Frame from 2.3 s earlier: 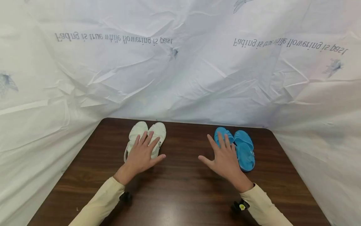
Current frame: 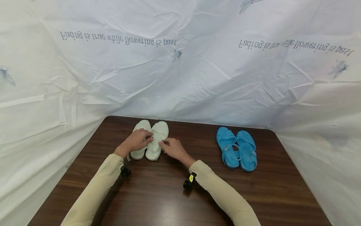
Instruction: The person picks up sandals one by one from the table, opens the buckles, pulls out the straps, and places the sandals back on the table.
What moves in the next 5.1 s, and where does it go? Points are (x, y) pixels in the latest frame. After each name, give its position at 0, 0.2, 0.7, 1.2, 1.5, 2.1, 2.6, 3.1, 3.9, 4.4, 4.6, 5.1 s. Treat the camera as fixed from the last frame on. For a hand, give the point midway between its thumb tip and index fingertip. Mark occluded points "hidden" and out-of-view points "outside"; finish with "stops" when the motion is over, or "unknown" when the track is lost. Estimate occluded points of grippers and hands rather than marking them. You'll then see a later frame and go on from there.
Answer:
white sandal: (157, 140) (157, 140) (158, 140) (160, 140) (164, 139) (176, 142) (184, 154) (188, 167) (189, 177) stops
left hand: (153, 139) (153, 139) (154, 139) (157, 136) (161, 134) (172, 141) (181, 152) (186, 166) (186, 178) (193, 173) (199, 176) (202, 182)
right hand: (159, 144) (160, 144) (161, 144) (165, 140) (170, 139) (184, 146) (193, 158) (198, 172) (198, 185) (197, 183) (198, 186) (197, 191)

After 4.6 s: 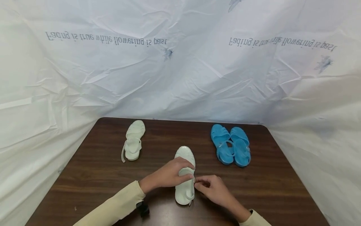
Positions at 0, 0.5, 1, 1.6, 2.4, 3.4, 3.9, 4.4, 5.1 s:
left hand: (195, 174) (198, 180) (193, 184) stops

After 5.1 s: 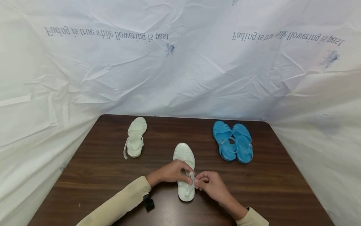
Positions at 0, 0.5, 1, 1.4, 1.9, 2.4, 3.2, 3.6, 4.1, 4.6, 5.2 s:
left hand: (194, 182) (194, 182) (194, 182) (194, 182) (194, 182) (193, 182) (193, 177) (192, 175) (194, 176) (195, 179) (199, 174)

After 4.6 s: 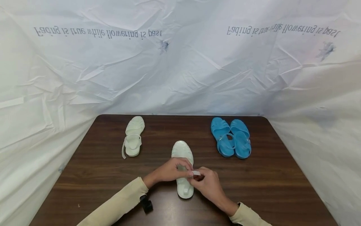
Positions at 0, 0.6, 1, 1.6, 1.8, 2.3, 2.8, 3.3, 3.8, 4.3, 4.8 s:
left hand: (193, 177) (197, 172) (192, 170) (190, 167) (190, 167) (187, 167) (188, 170) (188, 175) (186, 171) (183, 167) (184, 170)

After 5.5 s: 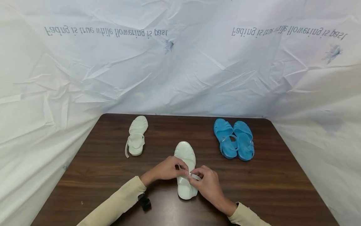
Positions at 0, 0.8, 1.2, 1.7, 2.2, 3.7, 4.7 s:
left hand: (190, 175) (191, 176) (188, 175) (188, 174) (189, 180) (191, 173) (186, 166)
right hand: (190, 178) (190, 178) (191, 179) (191, 178) (190, 179) (195, 170) (206, 181)

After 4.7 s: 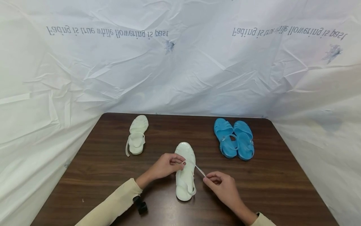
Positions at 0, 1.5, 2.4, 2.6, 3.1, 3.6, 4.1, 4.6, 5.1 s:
white sandal: (185, 171) (185, 171) (181, 160) (179, 153) (170, 138) (162, 130) (158, 133) stops
left hand: (186, 165) (183, 174) (179, 164) (177, 156) (167, 138) (151, 127) (135, 129) (131, 134) (132, 137)
right hand: (206, 180) (196, 181) (189, 169) (187, 161) (177, 145) (169, 137) (165, 138) (164, 140) (161, 139)

